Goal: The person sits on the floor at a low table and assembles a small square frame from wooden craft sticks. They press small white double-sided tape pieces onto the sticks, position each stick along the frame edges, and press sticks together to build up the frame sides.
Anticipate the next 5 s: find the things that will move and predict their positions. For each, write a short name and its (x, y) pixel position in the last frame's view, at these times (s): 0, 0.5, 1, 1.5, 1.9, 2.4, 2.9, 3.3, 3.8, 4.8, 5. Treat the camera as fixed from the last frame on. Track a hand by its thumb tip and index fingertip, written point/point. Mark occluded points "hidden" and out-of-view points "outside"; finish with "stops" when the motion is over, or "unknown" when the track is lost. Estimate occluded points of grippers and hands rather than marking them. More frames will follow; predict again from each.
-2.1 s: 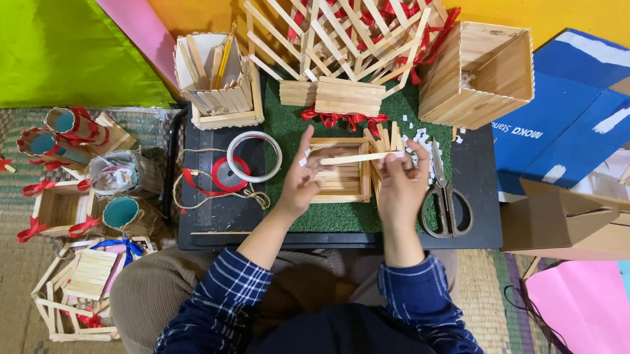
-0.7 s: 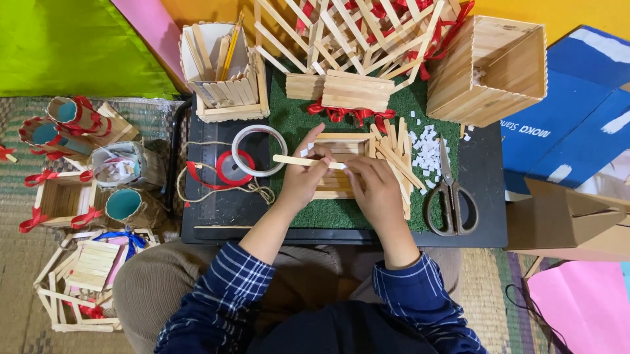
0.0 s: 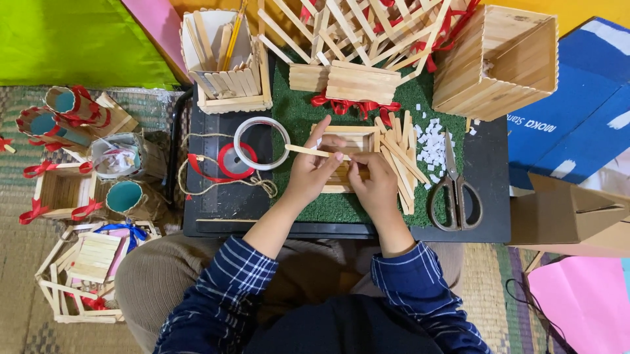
wooden craft stick: (317, 152) (322, 152) (323, 151) (325, 151) (327, 152) (320, 151) (311, 146) (338, 159) (365, 173) (378, 167) (380, 163)
small white tape piece: hidden hidden hidden hidden hidden hidden (314, 141) (314, 140) (331, 147) hidden hidden
small white tape piece: hidden hidden hidden hidden hidden hidden (309, 151) (310, 148) (324, 156) hidden hidden
left hand: (342, 156)/(328, 117) (341, 157)/(321, 117) (339, 156)/(320, 118) (341, 157)/(323, 119) (343, 159)/(325, 120) (337, 156)/(321, 119) (335, 155)/(311, 115) (348, 172)/(311, 115) (356, 187)/(335, 120) (355, 196)/(370, 144) (354, 195)/(370, 148)
right hand: (354, 161)/(352, 158) (351, 164)/(348, 163) (350, 167)/(348, 165) (350, 168)/(348, 165) (350, 169)/(348, 164) (351, 168)/(352, 165) (447, 158)/(450, 157) (393, 158)/(390, 147) (362, 174)/(363, 172) (382, 164)/(390, 148) (382, 158)/(386, 150)

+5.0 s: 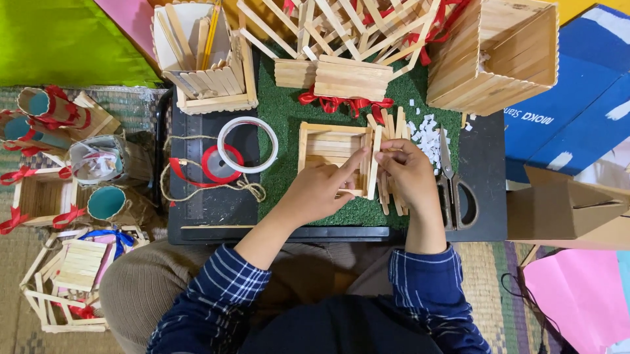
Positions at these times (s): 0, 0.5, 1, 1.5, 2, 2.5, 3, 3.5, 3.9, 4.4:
left hand: (348, 195)/(364, 148) (348, 195)/(362, 145) (349, 195)/(362, 144) (348, 194)/(362, 146) (296, 139)/(285, 101) (303, 144)/(289, 107) (307, 146)/(288, 108) (315, 159)/(323, 121) (317, 166)/(328, 128) (312, 166)/(326, 128)
right hand: (377, 157)/(381, 148) (373, 157)/(374, 154) (373, 156)/(373, 154) (373, 156)/(373, 153) (374, 168)/(370, 139) (358, 195)/(366, 141) (391, 157)/(396, 145) (424, 144)/(423, 140) (415, 149)/(416, 146) (418, 145)/(415, 145)

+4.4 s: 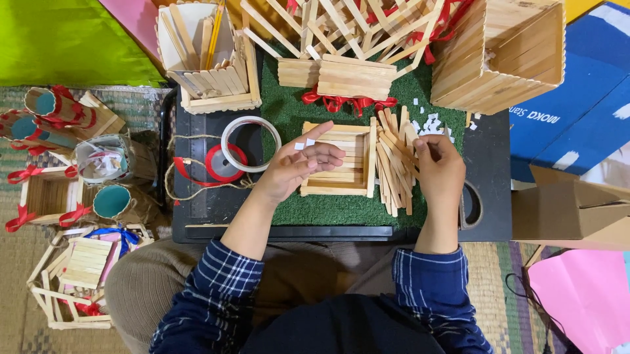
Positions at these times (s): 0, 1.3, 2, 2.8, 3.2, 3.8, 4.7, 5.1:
wooden craft stick: (411, 136) (332, 173) (326, 189) (317, 162) (309, 166) (316, 168) (319, 171) (325, 182)
small white tape piece: (310, 143) (327, 147) (339, 162) (355, 148) (364, 141) (353, 162) hidden hidden
small white tape piece: (299, 147) (318, 155) (328, 169) (281, 137) (288, 144) (290, 148) (291, 150) (324, 168)
left hand: (315, 164)/(329, 124) (340, 196)/(340, 121) (337, 188)/(355, 137) (297, 145)/(283, 95) (319, 159)/(291, 99) (326, 164)/(284, 102) (329, 171)/(284, 106) (344, 176)/(334, 123)
right hand: (423, 142)/(420, 142) (339, 175)/(352, 167) (344, 166)/(345, 166) (352, 169)/(355, 147) (348, 170)/(365, 146) (358, 163)/(356, 167) (357, 162)/(372, 153) (334, 170)/(330, 160)

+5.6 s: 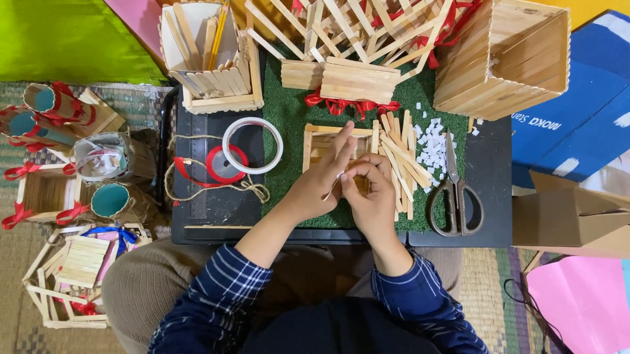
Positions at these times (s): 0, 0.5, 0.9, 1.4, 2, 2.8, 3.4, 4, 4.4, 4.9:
wooden craft stick: (333, 187) (313, 193) (372, 142) (301, 152) (312, 162) (316, 169) (313, 170) (313, 165) (303, 160) (305, 158)
small white tape piece: hidden hidden (332, 120) (260, 153) (273, 168) (277, 180) (274, 181) (274, 173) (267, 159) (271, 149)
small white tape piece: (341, 175) (400, 159) (457, 144) (354, 154) (351, 159) (355, 158) hidden hidden (338, 162) (337, 165)
left hand: (340, 177)/(359, 135) (348, 182)/(343, 122) (351, 186)/(307, 110) (326, 151)/(328, 140) (334, 160)/(338, 150) (341, 162)/(345, 153) (336, 165)/(343, 155) (339, 163)/(343, 154) (331, 161)/(335, 152) (327, 162)/(333, 155)
right hand: (342, 176)/(346, 178) (319, 196)/(311, 183) (416, 164)/(458, 150) (362, 160)/(362, 158) (357, 161)/(357, 163) (359, 160)/(358, 165) (353, 161)/(367, 167) (355, 162)/(354, 158) (350, 164)/(344, 157) (340, 172)/(338, 164)

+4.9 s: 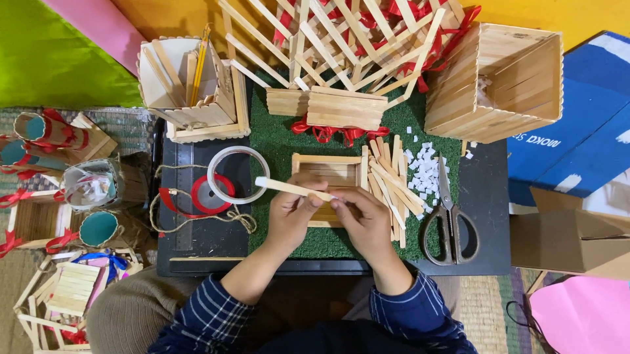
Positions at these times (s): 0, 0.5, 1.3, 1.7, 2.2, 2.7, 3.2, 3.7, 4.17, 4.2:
wooden craft stick: (296, 190) (287, 185) (300, 173) (301, 174) (303, 175) (305, 179) stops
small white tape piece: (261, 181) (247, 171) (276, 141) (276, 141) (279, 143) (283, 149) (284, 144) (284, 146) (280, 154) (281, 155)
right hand: (333, 203)/(330, 195) (336, 204)/(337, 193) (332, 206)/(326, 204) (332, 205)/(328, 204) (339, 201)/(327, 204) (328, 219)/(329, 210) (334, 213)/(330, 206) (337, 212)/(332, 209) (337, 207)/(334, 207) (337, 206)/(334, 207)

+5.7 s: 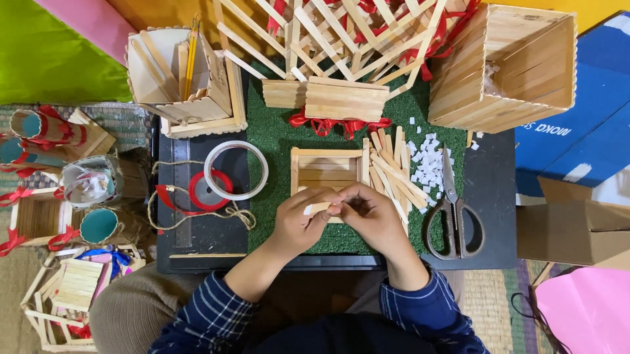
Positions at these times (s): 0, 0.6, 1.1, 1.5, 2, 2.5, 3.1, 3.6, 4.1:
wooden craft stick: (321, 206) (315, 204) (320, 210) (304, 197) (306, 189) (311, 187) (314, 188) (314, 181) (309, 176)
small white tape piece: (307, 210) (298, 209) (308, 221) (278, 198) (279, 187) (284, 184) (293, 186) (293, 172) (282, 164)
left hand: (337, 204)/(345, 195) (335, 200)/(338, 190) (341, 201)/(343, 190) (331, 195)/(338, 188) (329, 190)/(334, 183) (330, 193)/(336, 186) (332, 191)/(341, 184) (330, 186)/(338, 178) (327, 181)/(332, 171)
right hand: (340, 210)/(336, 203) (343, 202)/(335, 198) (344, 199)/(341, 195) (347, 196)/(341, 190) (334, 198)/(334, 189) (337, 194)/(335, 185) stops

